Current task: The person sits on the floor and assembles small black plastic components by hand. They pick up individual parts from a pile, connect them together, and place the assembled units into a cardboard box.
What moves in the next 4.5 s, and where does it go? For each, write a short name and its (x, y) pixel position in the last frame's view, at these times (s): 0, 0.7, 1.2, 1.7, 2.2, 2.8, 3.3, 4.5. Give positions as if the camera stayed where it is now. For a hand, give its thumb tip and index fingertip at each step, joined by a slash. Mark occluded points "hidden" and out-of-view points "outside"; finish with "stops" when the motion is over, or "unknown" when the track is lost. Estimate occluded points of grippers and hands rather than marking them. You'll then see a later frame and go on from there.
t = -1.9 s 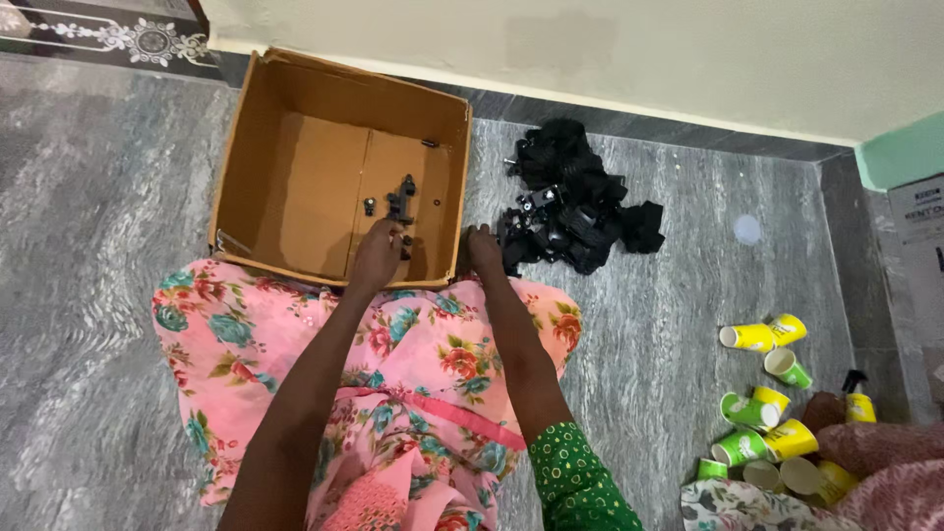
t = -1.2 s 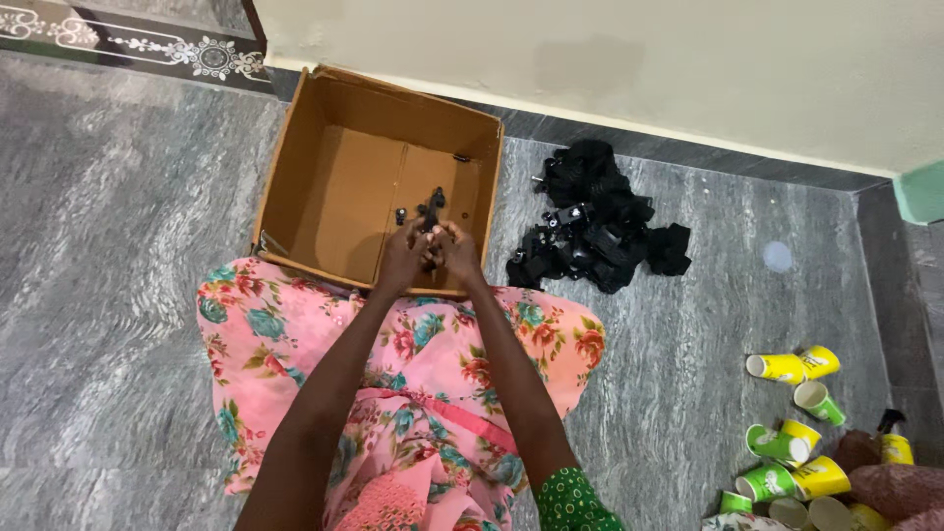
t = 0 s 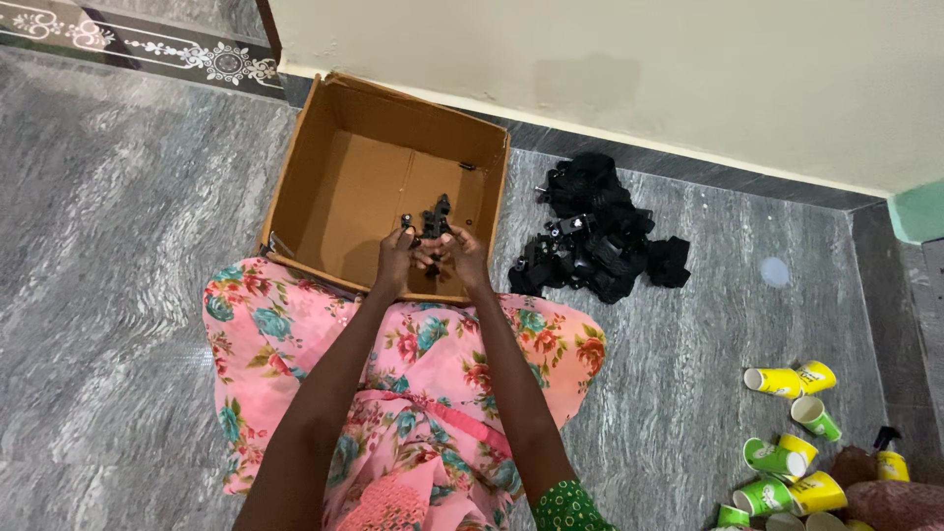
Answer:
black plastic phone holder clamp: hidden hidden hidden hidden hidden hidden (528, 242) (522, 216)
small black round mount adapter: (422, 242) (417, 241) (415, 246) (407, 251) stops
left hand: (410, 229)/(419, 235) (423, 238)/(425, 232) (408, 235)/(407, 236) (408, 241)/(410, 234) (414, 245)/(415, 247) stops
right hand: (443, 235)/(442, 229) (434, 247)/(436, 234) (434, 253)/(435, 242) (455, 236)/(451, 227) (468, 241)/(465, 233) (547, 240)/(559, 230) (520, 243)/(516, 243) (540, 222)/(539, 215)

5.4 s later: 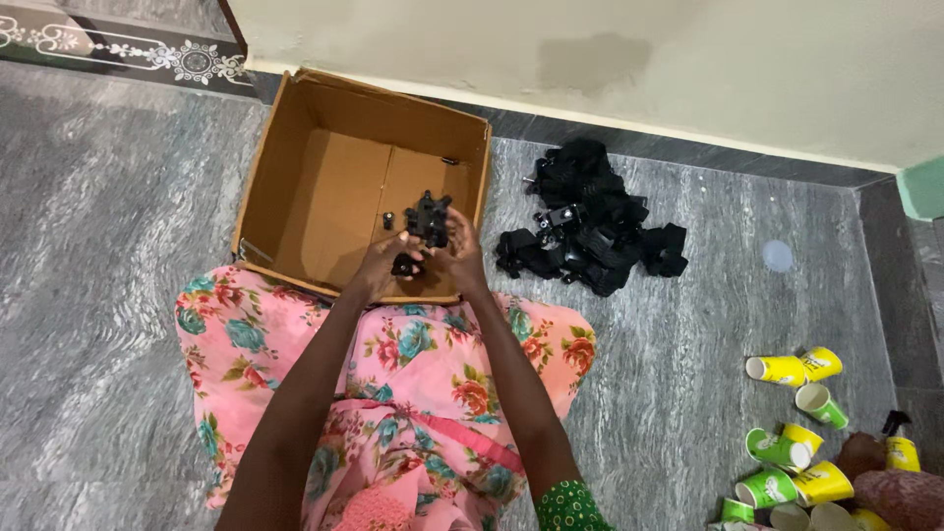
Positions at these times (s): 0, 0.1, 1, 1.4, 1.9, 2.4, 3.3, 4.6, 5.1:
black plastic phone holder clamp: (429, 221) (425, 233) (418, 239) (415, 224) (425, 224) (444, 222) (324, 223) (348, 253) (359, 267)
small black round mount adapter: (403, 261) (405, 261) (390, 245) (386, 244) (392, 244) (394, 246) (417, 224) (389, 249) (393, 269)
left hand: (406, 235)/(419, 241) (407, 238)/(414, 234) (405, 244)/(405, 235) (392, 240)/(390, 229) (378, 232)/(388, 223) (375, 224)/(368, 207) (337, 225)/(310, 206) (353, 272)/(335, 225) (353, 291)/(350, 245)
right hand: (429, 249)/(448, 209) (423, 257)/(438, 216) (423, 246)/(423, 225) (432, 240)/(439, 218) (445, 238)/(458, 222) (454, 227)/(470, 219) (412, 237)/(412, 221) (399, 260)/(402, 239) (391, 283)/(404, 254)

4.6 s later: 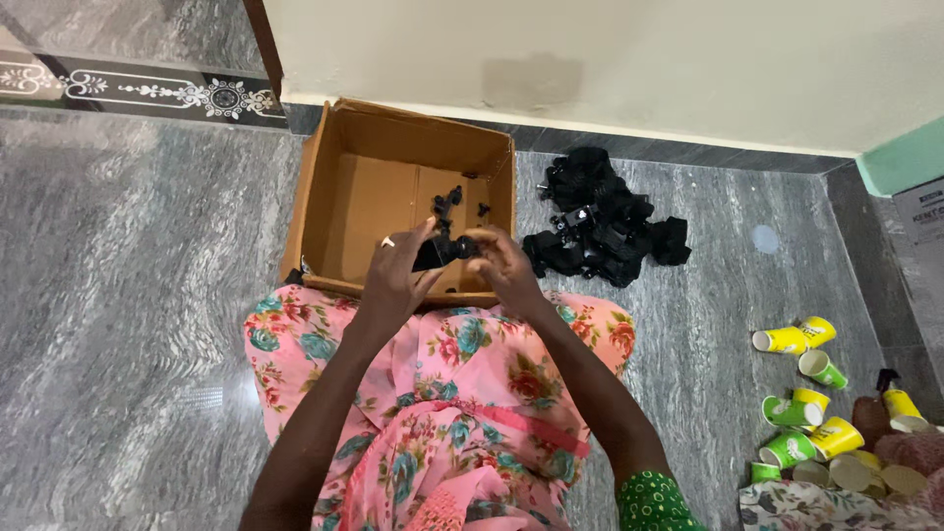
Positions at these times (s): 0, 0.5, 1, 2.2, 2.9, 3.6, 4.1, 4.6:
black plastic phone holder clamp: (432, 254) (441, 266) (444, 271) (440, 258) stops
small black round mount adapter: (468, 248) (471, 266) (473, 269) (468, 259) (468, 247) (480, 250) (483, 251) (480, 244)
left hand: (444, 268)/(433, 225) (442, 287)/(441, 244) (444, 290)/(444, 252) (419, 270)/(439, 240) (424, 277)/(439, 231) (445, 284)/(447, 230) (442, 276)/(448, 229) (450, 279)/(439, 231)
right hand: (473, 258)/(471, 240) (464, 281)/(474, 253) (485, 272)/(471, 257) (463, 279)/(471, 260) (461, 262)/(463, 236) (482, 261)/(493, 233) (481, 265)/(492, 246) (492, 251)/(491, 236)

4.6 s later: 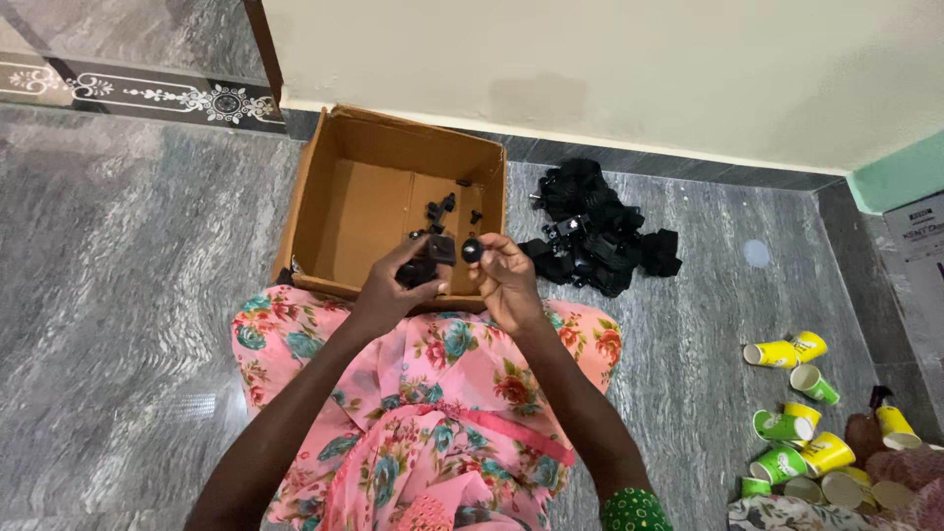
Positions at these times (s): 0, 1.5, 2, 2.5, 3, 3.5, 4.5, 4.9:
black plastic phone holder clamp: (428, 258) (447, 273) (436, 272) (432, 272) (431, 267) (438, 268) (443, 268) (459, 271)
small black round mount adapter: (472, 251) (473, 267) (461, 269) (460, 263) (454, 259) (452, 256) (462, 256) (476, 260)
left hand: (442, 284)/(432, 237) (455, 292)/(445, 259) (443, 292)/(439, 254) (444, 291)/(434, 251) (437, 286)/(428, 257) (452, 290)/(446, 260) (443, 292)/(437, 253) (463, 294)/(463, 261)
right hand: (484, 258)/(483, 244) (485, 274)/(486, 269) (470, 277)/(470, 264) (468, 268)/(469, 254) (460, 262)/(463, 253) (461, 265)/(469, 260) (472, 271)/(465, 271) (490, 266)/(482, 263)

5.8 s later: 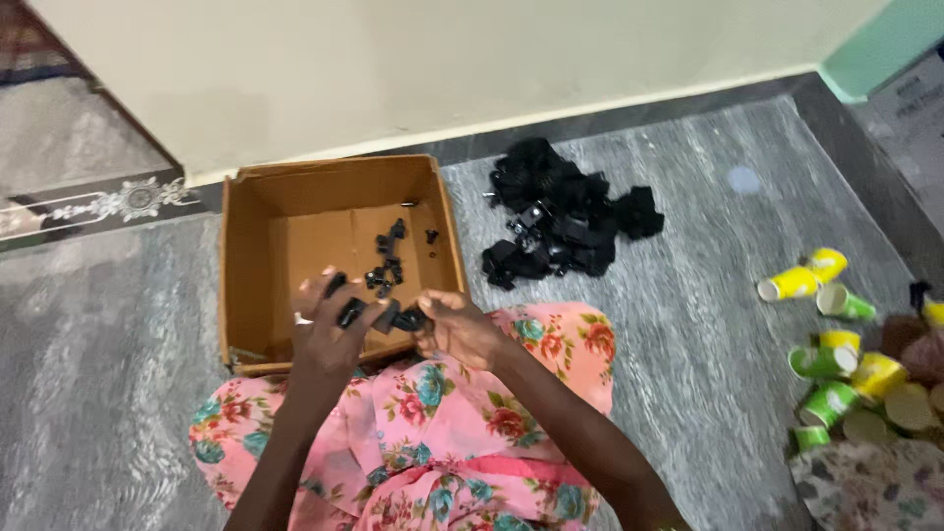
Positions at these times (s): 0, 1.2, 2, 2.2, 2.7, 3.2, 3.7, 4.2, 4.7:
black plastic phone holder clamp: (366, 311) (240, 355) (334, 258) (323, 260) (319, 264) (319, 254) (311, 264) (350, 269) (350, 274)
small black round mount adapter: (411, 319) (275, 334) (358, 235) (345, 236) (347, 246) (342, 237) (350, 280) (384, 272) (379, 263)
left hand: (360, 327)/(377, 304) (248, 376)/(228, 336) (346, 274)/(327, 245) (337, 280)/(315, 246) (333, 278)/(317, 248) (327, 274)/(307, 241) (312, 275)/(315, 251) (347, 291)/(349, 252) (354, 296)/(343, 252)
right hand: (425, 300)/(416, 311) (434, 269)/(450, 264) (437, 238)/(434, 228) (388, 248)/(386, 234) (358, 244)/(363, 242) (354, 234)/(357, 246) (367, 267)/(366, 272) (397, 268)/(399, 272) (386, 270)/(389, 264)

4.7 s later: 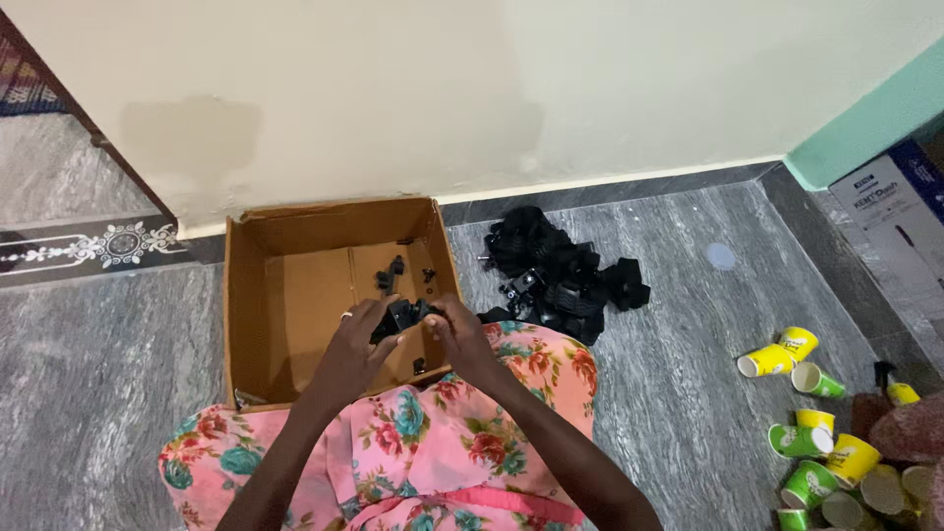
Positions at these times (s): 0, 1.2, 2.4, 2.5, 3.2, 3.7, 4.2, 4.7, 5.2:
black plastic phone holder clamp: (395, 319) (387, 313) (395, 296) (394, 297) (394, 308) (387, 307) (394, 299) (379, 308) (358, 310)
small black round mount adapter: (422, 310) (409, 310) (440, 292) (440, 292) (441, 297) (398, 281) (384, 255) (354, 280) (309, 301)
left hand: (399, 340)/(392, 297) (378, 340)/(372, 291) (372, 329)/(359, 290) (374, 328)/(360, 292) (380, 334)/(364, 298) (379, 342)/(372, 314) (390, 352)/(384, 316) (386, 334)/(385, 308) (360, 318)/(369, 311)
right hand: (430, 316)/(429, 311) (413, 326)/(414, 302) (441, 302)/(432, 314) (441, 303)/(432, 316) (438, 306)/(426, 306) (433, 308)/(422, 313) (413, 324)/(412, 333) (419, 327)/(414, 329) (399, 337)/(406, 332)

